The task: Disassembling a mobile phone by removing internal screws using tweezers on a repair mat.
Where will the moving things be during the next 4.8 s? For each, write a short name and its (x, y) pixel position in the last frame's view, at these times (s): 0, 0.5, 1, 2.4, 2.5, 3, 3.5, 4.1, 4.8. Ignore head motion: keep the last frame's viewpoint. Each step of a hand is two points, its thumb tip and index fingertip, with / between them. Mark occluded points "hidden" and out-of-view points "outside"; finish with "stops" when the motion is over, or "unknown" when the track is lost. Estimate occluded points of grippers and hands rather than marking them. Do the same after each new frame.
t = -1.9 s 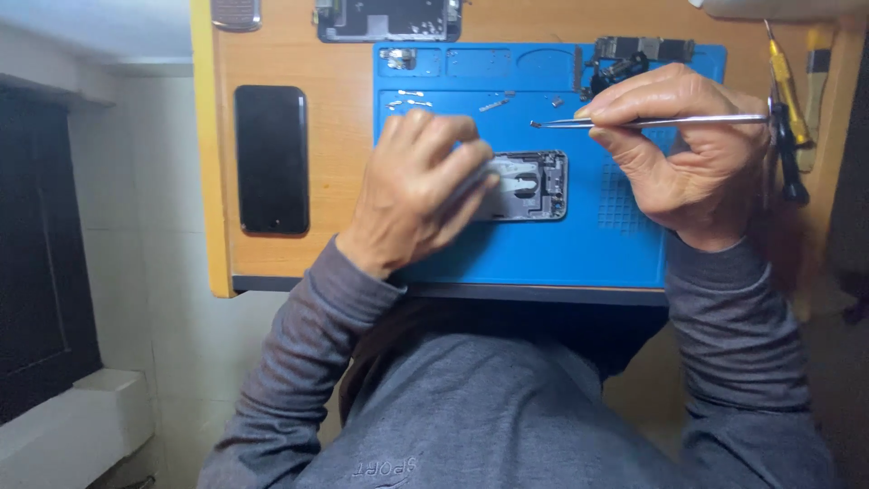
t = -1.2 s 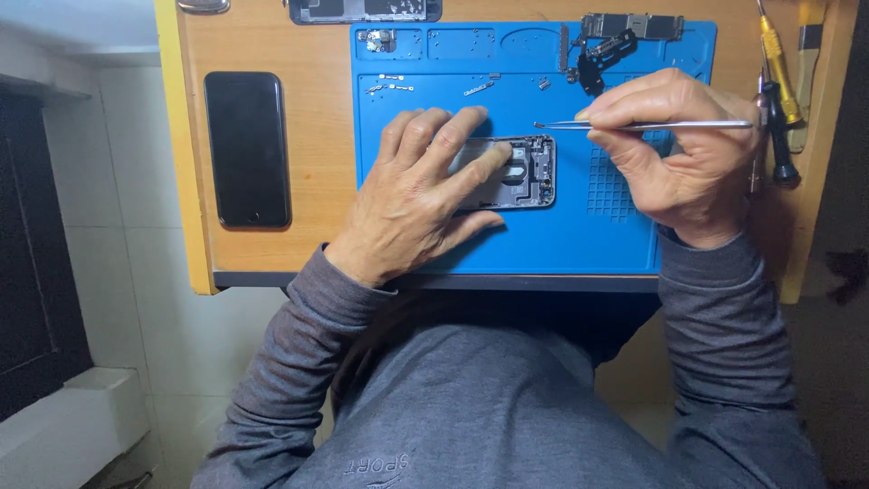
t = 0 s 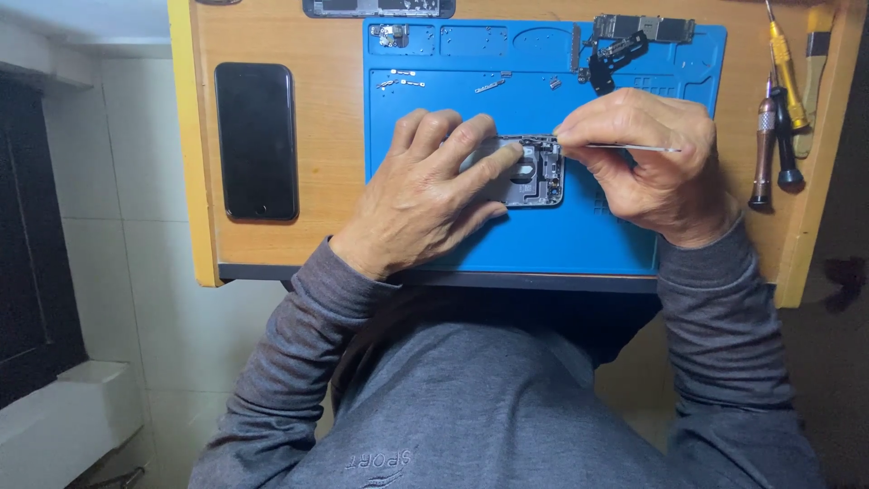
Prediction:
left hand: (511, 207)/(515, 147) (511, 206)/(514, 147) (510, 205)/(514, 146) (509, 204)/(516, 146) (509, 206)/(515, 148) (509, 204)/(514, 147) (508, 206)/(514, 148) (513, 120)/(505, 115) (507, 106)/(504, 105)

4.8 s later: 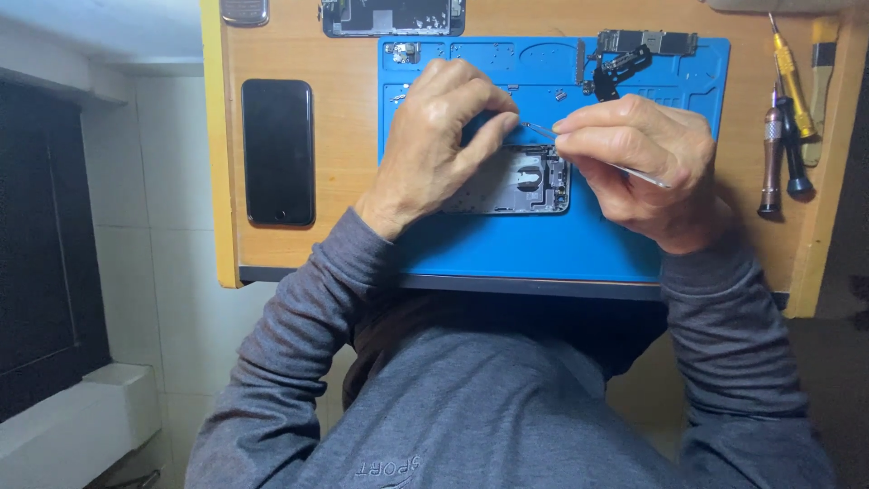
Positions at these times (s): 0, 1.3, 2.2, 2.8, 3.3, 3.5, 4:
metal tweezers: (600, 158) (641, 142) stops
left hand: (512, 115)/(509, 114) (515, 118)/(511, 117) (524, 123)/(518, 127) stops
right hand: (563, 144)/(559, 142) (583, 138)/(593, 129) stops

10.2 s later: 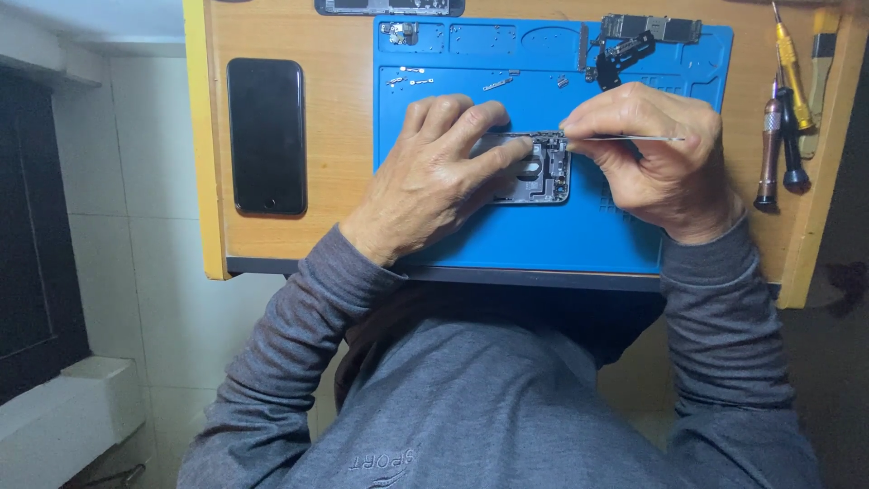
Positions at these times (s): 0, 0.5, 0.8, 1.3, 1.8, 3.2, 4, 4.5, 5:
metal tweezers: (610, 137) (614, 130) (623, 128) (617, 127) (613, 128) (616, 124) (656, 83) stops
right hand: (562, 139)/(569, 130) (563, 130)/(571, 128) (569, 136)/(578, 123) (564, 134)/(574, 123) (570, 119)/(570, 128) (580, 108)/(567, 128) (603, 77)/(615, 71) (600, 83)/(611, 75) (601, 78)/(610, 77)

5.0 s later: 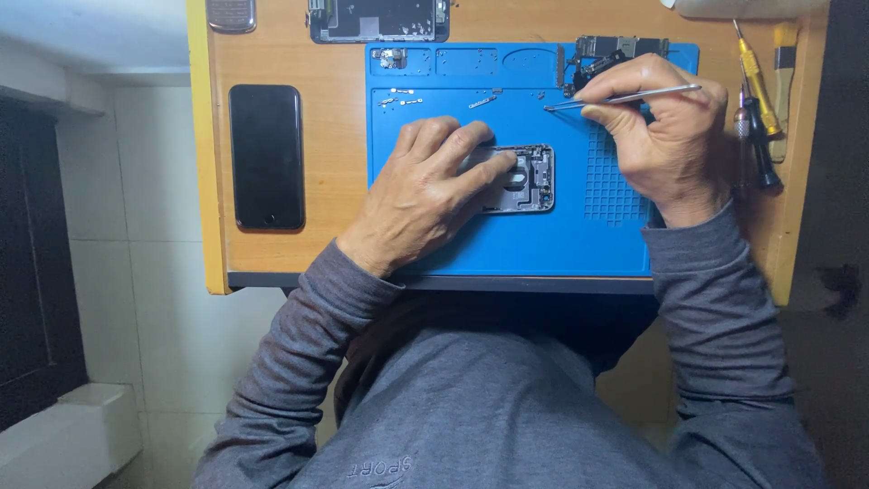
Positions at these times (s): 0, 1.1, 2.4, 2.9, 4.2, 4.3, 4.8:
metal tweezers: (623, 99) (629, 101) (582, 141) (583, 147) (574, 153) (574, 153) (577, 146)
right hand: (575, 95)/(584, 94) (580, 97)/(590, 96) (532, 146)/(540, 142) stops

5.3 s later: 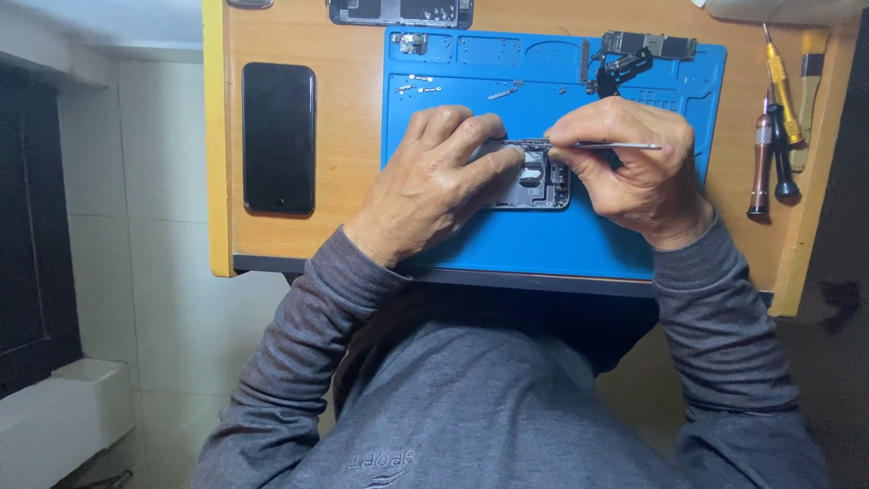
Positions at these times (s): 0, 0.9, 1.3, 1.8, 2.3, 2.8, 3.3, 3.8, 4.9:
metal tweezers: (596, 145) (604, 133) (610, 137) (610, 139) (608, 140) (605, 133) (689, 109) (671, 112) (664, 119)
left hand: (511, 178)/(517, 153) (514, 178)/(517, 153) (513, 178)/(518, 153) (511, 177)/(518, 155) (512, 179)/(517, 155) (513, 179)/(519, 154) (516, 178)/(522, 153) (515, 172)/(522, 149) (500, 157)/(478, 157)
right hand: (547, 148)/(555, 138) (553, 136)/(558, 132) (559, 138)/(565, 135) (556, 142)/(565, 136) (553, 150)/(560, 138) (556, 134)/(558, 133) (629, 106)/(643, 96) (618, 111)/(630, 94) (611, 112)/(625, 99)

